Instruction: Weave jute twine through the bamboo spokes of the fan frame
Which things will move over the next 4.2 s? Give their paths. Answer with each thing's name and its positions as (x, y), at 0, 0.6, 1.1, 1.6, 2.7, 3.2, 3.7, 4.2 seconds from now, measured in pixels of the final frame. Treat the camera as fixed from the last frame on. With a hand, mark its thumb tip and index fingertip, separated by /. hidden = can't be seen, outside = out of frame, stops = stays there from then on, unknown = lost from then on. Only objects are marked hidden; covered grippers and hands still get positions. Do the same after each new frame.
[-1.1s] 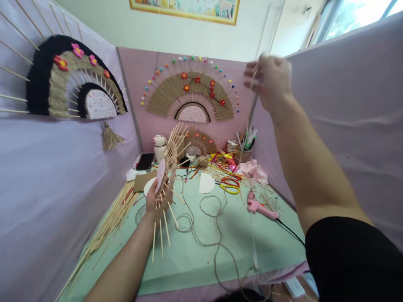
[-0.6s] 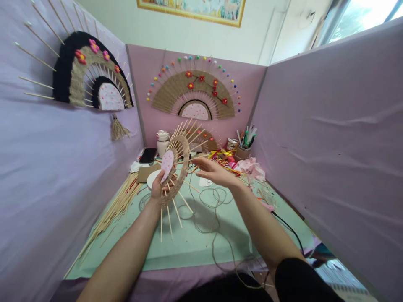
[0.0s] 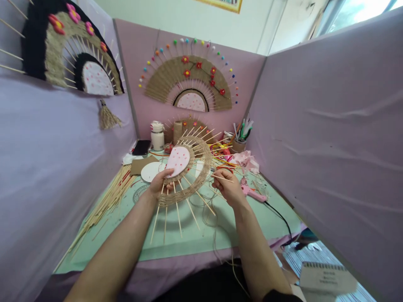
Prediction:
bamboo-spoke fan frame with pink center: (184, 169) (176, 166) (187, 172) hidden (184, 181) (191, 185) (189, 185) (192, 190)
jute twine strand: (213, 206) (217, 193) (221, 195) (217, 196) (227, 192) (227, 193) (236, 193) (244, 203)
left hand: (175, 171)/(180, 171) (167, 170)/(170, 170) (173, 175)/(180, 175) unknown
right hand: (215, 173)/(214, 178) (227, 174)/(227, 179) (226, 171)/(224, 174) (219, 173)/(218, 177) (239, 175)/(237, 177) (227, 172)/(225, 174) (240, 173)/(240, 175) (252, 172)/(252, 174)

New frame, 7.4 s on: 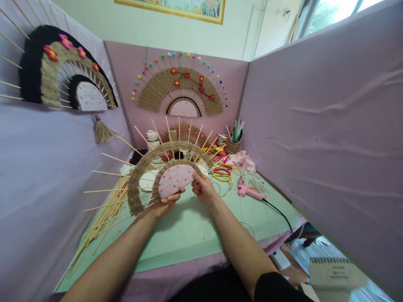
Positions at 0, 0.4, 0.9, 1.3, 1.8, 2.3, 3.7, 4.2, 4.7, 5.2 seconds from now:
bamboo-spoke fan frame with pink center: (171, 170) (186, 154) (180, 155) (161, 156) (161, 157) (161, 157) (168, 160) (163, 159) (160, 158) (159, 159)
jute twine strand: (223, 191) (222, 191) (222, 191) (213, 193) (210, 193) (216, 194) (209, 198) (210, 202) (211, 200) (205, 196)
left hand: (168, 181)/(182, 178) (190, 195)/(195, 195) (195, 169)/(199, 177) (175, 168)/(179, 166) (171, 169)/(174, 166) (167, 169)/(170, 164) (180, 173)/(183, 167) (175, 174)/(181, 165) stops
right hand: (193, 173)/(197, 178) (202, 168)/(202, 175) (197, 170)/(200, 178) (185, 184)/(185, 185) (218, 175)/(214, 174) (228, 173)/(225, 173) (201, 191)/(196, 190) (206, 193)/(200, 189) (214, 195)/(207, 192) (198, 205)/(194, 209)

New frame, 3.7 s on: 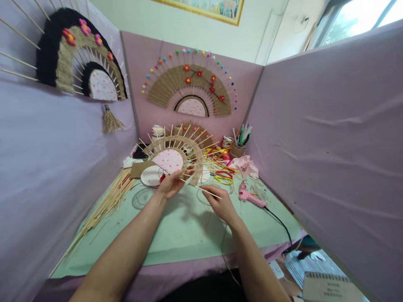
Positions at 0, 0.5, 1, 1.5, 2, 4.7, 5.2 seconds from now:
bamboo-spoke fan frame with pink center: (173, 157) (168, 155) (165, 154) (163, 154) (177, 159) (173, 159) (169, 159)
jute twine strand: (211, 199) (212, 203) (213, 201) (208, 197) (210, 207) (207, 198) (203, 196)
left hand: (184, 171)/(187, 165) (178, 172)/(185, 163) (176, 170)/(182, 160) (179, 170)/(184, 160) (186, 177)/(196, 168) (186, 180)/(193, 169) (185, 179)/(190, 167)
right hand: (204, 191)/(198, 190) (209, 194)/(202, 189) (216, 197)/(210, 193) (200, 206)/(195, 209) (204, 191)/(203, 196) (210, 186)/(212, 181) (206, 186)/(205, 186)

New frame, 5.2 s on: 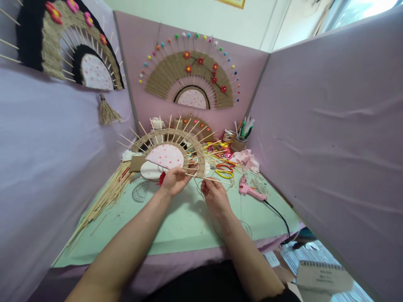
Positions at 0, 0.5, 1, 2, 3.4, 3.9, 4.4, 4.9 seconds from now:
bamboo-spoke fan frame with pink center: (169, 152) (174, 152) (191, 160) (193, 163) (182, 155) (195, 163) (190, 160) (183, 156)
jute twine strand: (203, 190) (204, 190) (215, 207) (226, 203) (232, 204) (227, 202) (228, 200) (227, 195)
left hand: (185, 172)/(190, 161) (185, 174)/(193, 164) (187, 186)/(204, 180) (188, 185)/(208, 176) (183, 177)/(198, 168) (187, 185)/(206, 174) (182, 184)/(201, 173) (173, 180)/(191, 167)
right hand: (207, 179)/(206, 180) (206, 184)/(208, 175) (208, 184)/(209, 185) (235, 174)/(236, 171) (254, 173)/(256, 170) (232, 174)/(235, 172) (240, 175)/(242, 172) (248, 174)/(250, 173)

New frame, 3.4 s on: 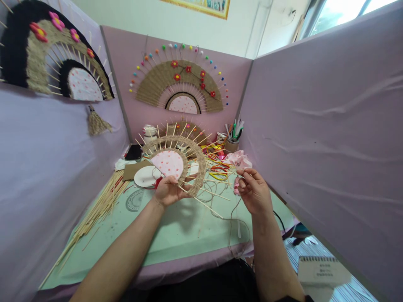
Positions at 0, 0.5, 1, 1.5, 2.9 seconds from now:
bamboo-spoke fan frame with pink center: (174, 161) (187, 168) (182, 166) (175, 162) hidden
jute twine strand: (225, 206) (221, 204) (222, 203) (220, 198) (216, 196)
left hand: (176, 183)/(191, 173) (181, 191)/(199, 178) (176, 190)/(194, 177) (167, 186)/(185, 172) unknown
right hand: (244, 174)/(246, 171) (224, 177)/(227, 174) (231, 176)/(234, 174) (239, 175)/(241, 174) (226, 179)/(228, 186)

